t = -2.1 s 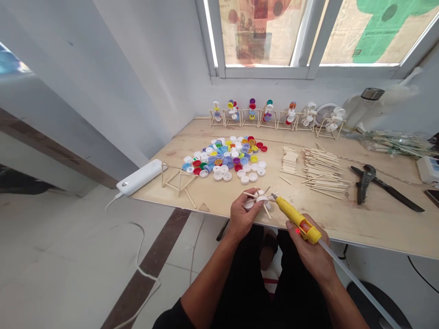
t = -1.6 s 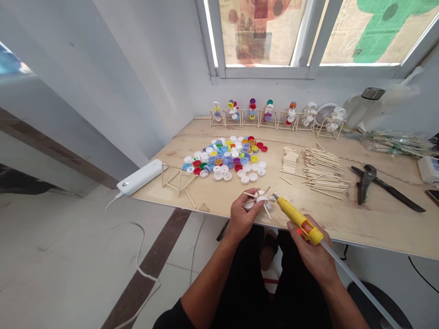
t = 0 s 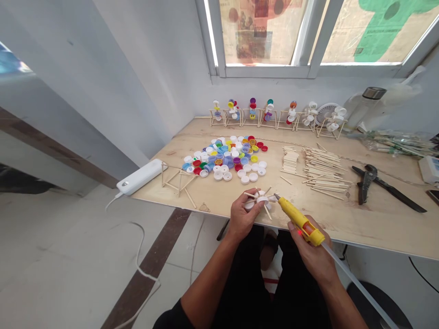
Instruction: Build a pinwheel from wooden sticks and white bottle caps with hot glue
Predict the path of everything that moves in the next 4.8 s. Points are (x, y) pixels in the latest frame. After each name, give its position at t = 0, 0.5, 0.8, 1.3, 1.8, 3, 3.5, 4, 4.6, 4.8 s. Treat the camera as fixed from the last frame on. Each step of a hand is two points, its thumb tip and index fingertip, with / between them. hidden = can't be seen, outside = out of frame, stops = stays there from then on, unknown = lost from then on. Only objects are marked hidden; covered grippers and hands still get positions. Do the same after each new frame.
right hand: (291, 224)/(294, 232) (290, 223)/(293, 228) (289, 223)/(291, 225) stops

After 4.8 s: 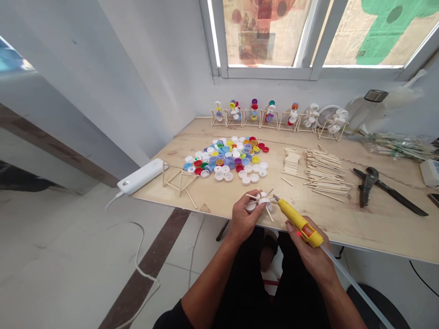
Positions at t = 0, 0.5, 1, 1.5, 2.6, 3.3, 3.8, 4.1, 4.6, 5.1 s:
yellow hot glue gun: (300, 222) (301, 223) (300, 223) (301, 223) (312, 224) stops
right hand: (289, 227)/(289, 226) (288, 226)/(289, 226) (289, 226)/(289, 226) (289, 226)/(288, 225) (296, 224)/(297, 221) stops

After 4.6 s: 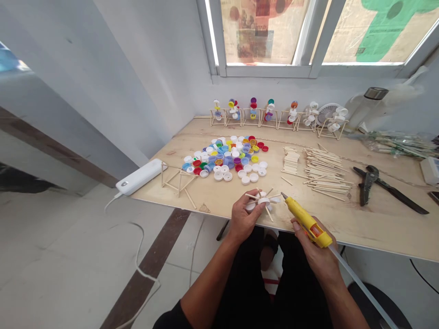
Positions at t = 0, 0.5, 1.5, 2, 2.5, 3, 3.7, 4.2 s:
left hand: (263, 203)/(261, 193) (263, 204)/(261, 193) (263, 204)/(261, 192) (264, 204)/(261, 193) (264, 204)/(261, 192) (264, 204)/(261, 193) (263, 202)/(259, 191) (261, 194)/(258, 187)

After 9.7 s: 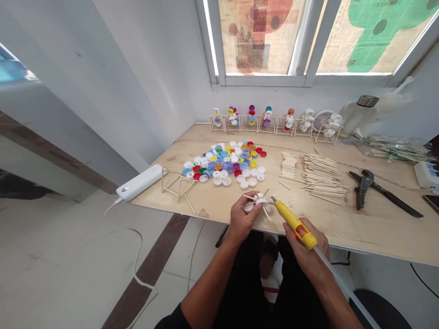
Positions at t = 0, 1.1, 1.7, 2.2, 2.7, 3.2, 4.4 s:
yellow hot glue gun: (296, 224) (299, 226) (299, 224) (301, 223) (308, 225) (342, 218) (349, 221)
right hand: (287, 225)/(295, 237) (289, 225)/(296, 238) (289, 223)/(297, 236) (291, 223)/(298, 234) (296, 225)/(302, 233) (327, 220)/(334, 228) (349, 228)/(349, 222)

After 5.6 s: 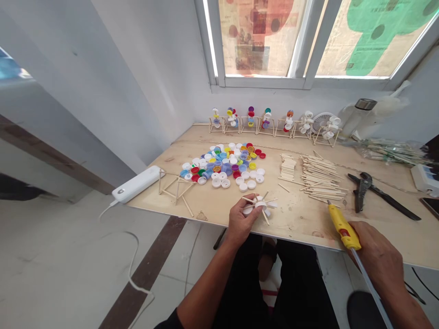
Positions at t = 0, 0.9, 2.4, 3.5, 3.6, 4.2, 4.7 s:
yellow hot glue gun: (345, 228) (337, 228) hidden (367, 193) stops
stick and bottle cap pinwheel: (260, 205) (260, 206) (260, 205) (249, 197) (249, 197) (251, 198) (253, 199)
white bottle cap: (259, 178) (259, 178) (259, 178) (259, 178) (259, 178) (265, 179) (282, 186)
left hand: (262, 207)/(258, 197) (262, 207)/(259, 197) (263, 206)/(259, 197) (249, 199)/(247, 191) (247, 199)/(246, 191) (249, 199)/(248, 192) (252, 201)/(251, 193)

